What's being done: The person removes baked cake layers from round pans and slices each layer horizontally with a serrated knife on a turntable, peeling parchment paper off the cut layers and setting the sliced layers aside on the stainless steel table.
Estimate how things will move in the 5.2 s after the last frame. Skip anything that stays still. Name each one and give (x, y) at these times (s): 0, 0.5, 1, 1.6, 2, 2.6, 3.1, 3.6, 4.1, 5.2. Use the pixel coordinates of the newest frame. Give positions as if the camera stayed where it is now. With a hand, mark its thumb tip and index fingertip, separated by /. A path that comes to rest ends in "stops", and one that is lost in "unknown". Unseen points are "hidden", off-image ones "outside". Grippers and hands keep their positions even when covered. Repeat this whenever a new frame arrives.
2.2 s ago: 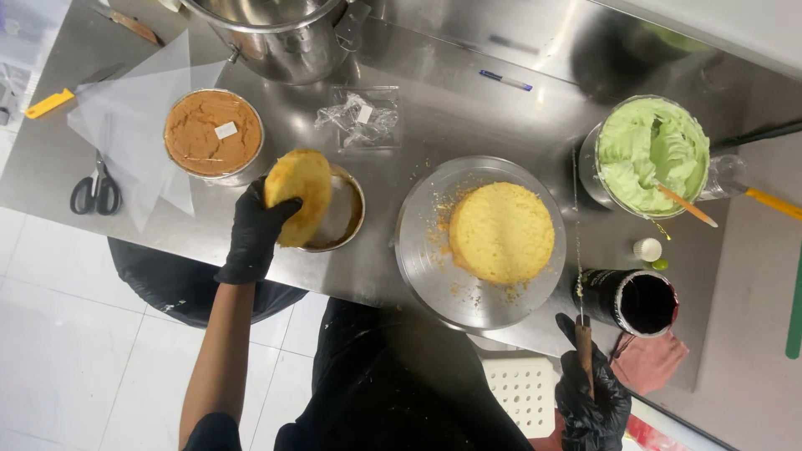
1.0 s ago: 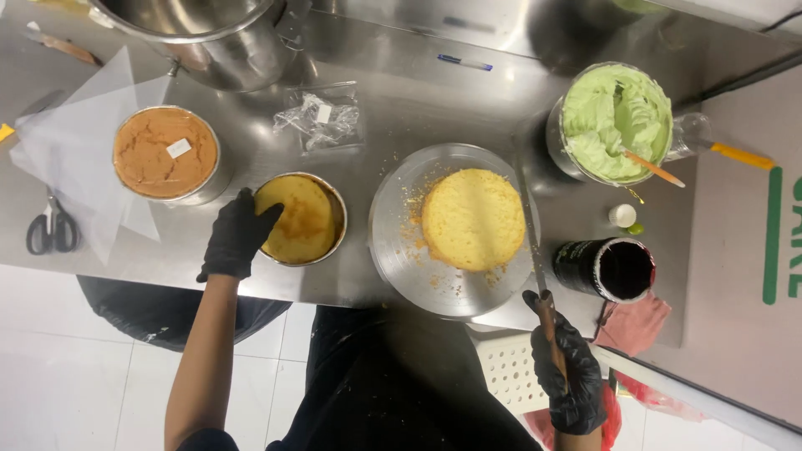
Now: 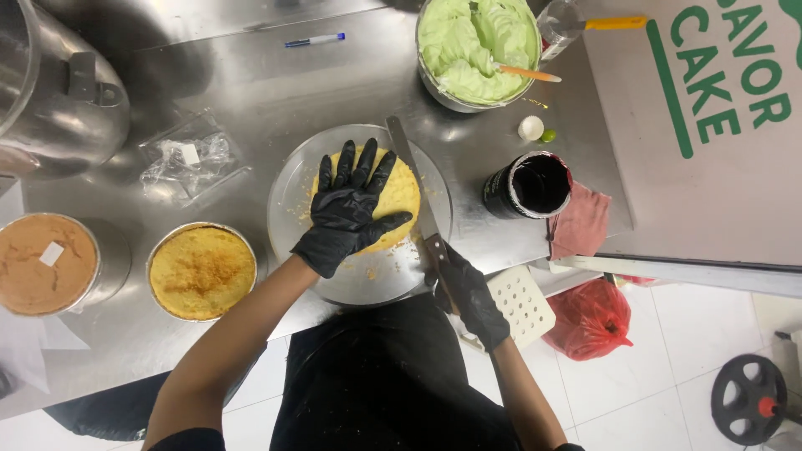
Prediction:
long serrated knife with wooden handle: (425, 215) (418, 254) (406, 265) (410, 270) (387, 277) (410, 275) (391, 286) (364, 265) (361, 267) (394, 247)
yellow sponge cake slice: (368, 198) (364, 197) (355, 195) (353, 200) (349, 207) (366, 211) (366, 209) (360, 199) (360, 198) (363, 189)
round metal cake turntable: (360, 214) (360, 214) (359, 211) (364, 215) (362, 215) (376, 209) (374, 208) (366, 204) (359, 201) (359, 201)
left hand: (404, 219)/(389, 156) (406, 208)/(377, 149) (398, 195)/(352, 147) (375, 190)/(360, 143) (367, 195)/(327, 154) (331, 198)/(314, 173) (326, 202)/(310, 181) (330, 215)/(300, 194) (338, 217)/(296, 198) (349, 193)/(344, 176)
right hand: (453, 265)/(439, 252) (443, 317)/(434, 271) (443, 320)/(419, 275) (458, 336)/(426, 291) (417, 303)/(397, 282) (471, 340)/(431, 314) (428, 325)/(406, 314) (393, 301)/(385, 280) (385, 308)/(372, 284) (430, 308)/(395, 284)

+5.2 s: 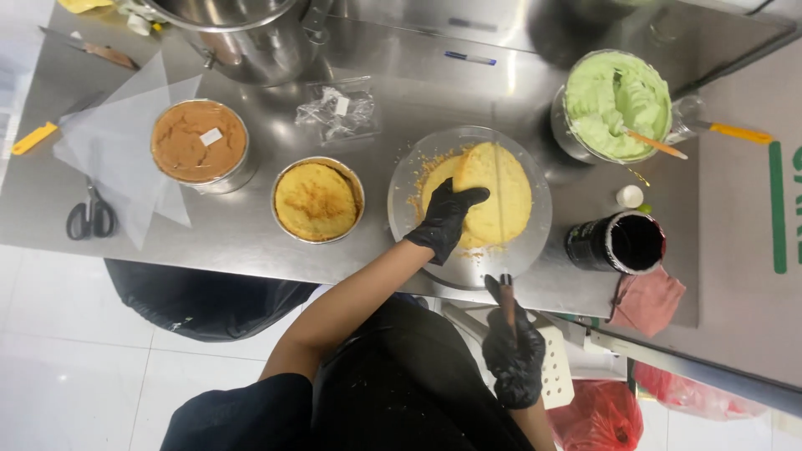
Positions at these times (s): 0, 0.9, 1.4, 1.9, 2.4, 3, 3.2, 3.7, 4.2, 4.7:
long serrated knife with wooden handle: (504, 251) (515, 255) (515, 250) (509, 249) (491, 269) (476, 253) (485, 261) (477, 263) (456, 258) (449, 265)
yellow sponge cake slice: (493, 193) (319, 201) (331, 200) stops
yellow sponge cake slice: (441, 182) (441, 182) (521, 192) (525, 190) (512, 190) (491, 184) (482, 196) (483, 204) (474, 206) (476, 208)
left hand: (481, 192)/(477, 178) (310, 196)/(299, 180) (498, 220)/(508, 167) (500, 222)/(513, 172) (504, 216)/(505, 165) (507, 206)/(487, 151) (489, 199)/(480, 145) (473, 179)/(470, 157) (460, 183)/(450, 159) (461, 208)/(438, 180)
right hand: (522, 314)/(489, 284) (521, 304)/(514, 287) (516, 294)/(514, 276) (505, 303)/(506, 284) (500, 320)/(499, 297) (478, 306)/(480, 286) (496, 305)/(492, 288) (479, 304)/(474, 290) (452, 292)/(442, 294) (451, 299)/(439, 298)

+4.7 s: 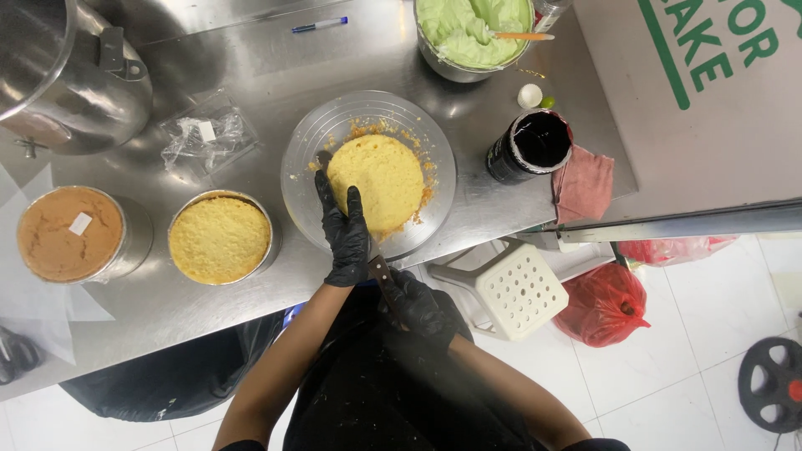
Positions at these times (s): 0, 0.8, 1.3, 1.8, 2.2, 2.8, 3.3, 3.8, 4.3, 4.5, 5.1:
long serrated knife with wooden handle: (372, 251) (384, 234) (478, 234) (463, 253) (455, 262) (473, 251) (441, 222) (437, 226) (447, 228) (440, 226) (453, 232)
yellow sponge cake slice: (373, 184) (380, 175) (209, 185) (222, 244) stops
thin brown cake crust slice: hidden hidden (368, 181) (368, 181) (355, 174) (339, 191) (89, 331) (98, 297) (145, 342) (165, 323) (170, 314)
left hand: (356, 191)/(322, 173) (326, 161)/(354, 154) (190, 196)/(181, 172) (211, 209)/(152, 198) (369, 229)/(367, 189) (325, 241)/(332, 212) (157, 386)/(93, 366) (111, 364)/(85, 337) (161, 380)/(138, 365) (187, 364)/(168, 349) (56, 281)/(58, 283)
right hand: (385, 282)/(377, 286) (441, 282)/(410, 269) (512, 282)/(496, 267) (514, 294)/(485, 283) (498, 308)/(477, 301) (506, 299)/(494, 290) (478, 259)/(464, 253) (476, 265)/(463, 259) (482, 266)/(467, 258) (476, 261)/(460, 255) (482, 271)/(467, 263)

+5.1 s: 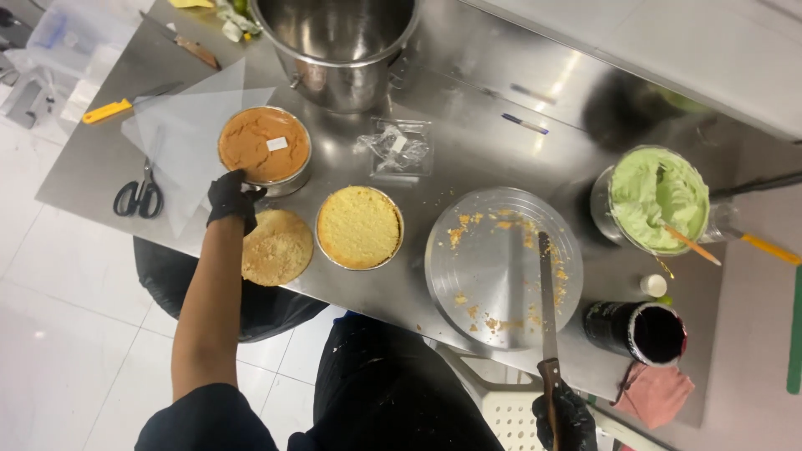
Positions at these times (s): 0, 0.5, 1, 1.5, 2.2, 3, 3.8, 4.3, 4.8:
long serrated knife with wooden handle: (549, 338) (602, 317) (672, 304) (672, 290) (632, 241) (404, 233) (657, 294) outside outside
whole golden-brown cake: (264, 144) (385, 224) (524, 302) (535, 303) (525, 264) (540, 265) stops
round metal cake pan: (267, 152) (393, 205) (524, 300) (534, 299) (522, 265) (537, 265) stops
clear plastic wrap with white label: (272, 143) (393, 238) (520, 315) (530, 313) (521, 271) (456, 249) (259, 240) (231, 294) hidden
left hand: (240, 165)/(236, 166) (342, 226)/(339, 195) (486, 278)/(487, 269) (495, 279)/(504, 259) (486, 249)/(486, 239) (491, 270)/(487, 230) (238, 262)/(237, 250) (249, 289)/(237, 269) (355, 277)/(352, 267)
right hand: (559, 390)/(543, 373) (551, 365)/(551, 347) (591, 352)/(607, 333) (602, 333)/(617, 307) (590, 285)/(595, 271) (425, 324)/(421, 294) (613, 373)/(653, 317) (767, 440)/(736, 415) outside

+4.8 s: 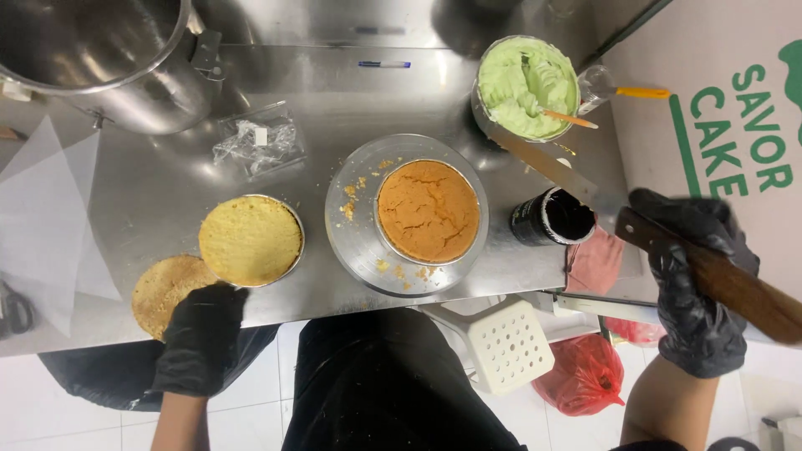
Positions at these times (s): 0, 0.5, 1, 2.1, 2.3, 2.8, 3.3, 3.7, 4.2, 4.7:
long serrated knife with wooden handle: (627, 223) (595, 153) (520, 160) (505, 136) (518, 156) (530, 177) (532, 164) (517, 160) (531, 158) (535, 152)
whole golden-brown cake: (429, 210) (433, 207) (432, 207) (415, 197) (414, 200) (413, 207) (418, 208) (420, 197) (429, 198) (430, 188)
round metal cake pan: (427, 212) (432, 209) (432, 209) (415, 199) (414, 202) (413, 209) (417, 210) (419, 199) (429, 199) (430, 190)
left hand: (245, 297)/(239, 288) (466, 236)/(450, 163) (465, 241)/(449, 163) (455, 227)/(448, 157) (457, 225)/(444, 157) (455, 198)/(432, 152) (451, 218)/(460, 172) (459, 201)/(449, 157) (458, 200)/(443, 155) (467, 198)/(459, 156)
right hand: (666, 243)/(669, 213) (630, 158)/(635, 128) (509, 159)/(506, 146) (498, 149)/(501, 140) (507, 162)/(512, 156) (513, 168)/(516, 152) (514, 156)/(521, 135) (499, 151)/(501, 136) (518, 148)/(522, 136) (525, 151)/(539, 131)

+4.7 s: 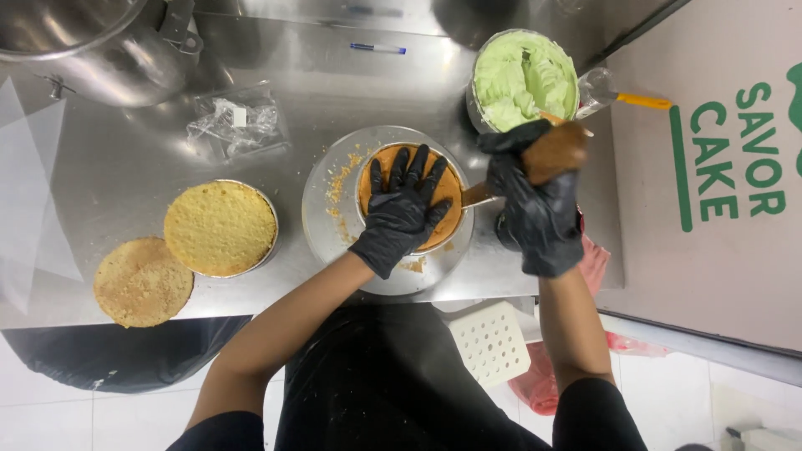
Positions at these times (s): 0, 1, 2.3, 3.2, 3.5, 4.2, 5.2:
long serrated knife with wooden handle: (514, 175) (499, 171) (501, 179) (521, 263) (466, 197) (467, 234) (561, 246)
whole golden-brown cake: (410, 198) (396, 194) (405, 195) (433, 211) (412, 201) (398, 215) (395, 214)
round metal cake pan: (410, 199) (396, 195) (405, 197) (417, 187) (405, 205) (397, 218) (326, 165)
left hand: (446, 212)/(440, 168) (434, 218)/(441, 176) (438, 218)/(440, 182) (390, 183)/(394, 167) (350, 181)/(358, 183) (418, 290)/(413, 224) (244, 199)/(251, 172)
right hand: (503, 173)/(518, 153) (482, 162)/(495, 139) (484, 167)/(498, 163) (503, 236)/(504, 206) (433, 206)/(451, 200) (430, 215)/(436, 205) (537, 199)/(532, 172)

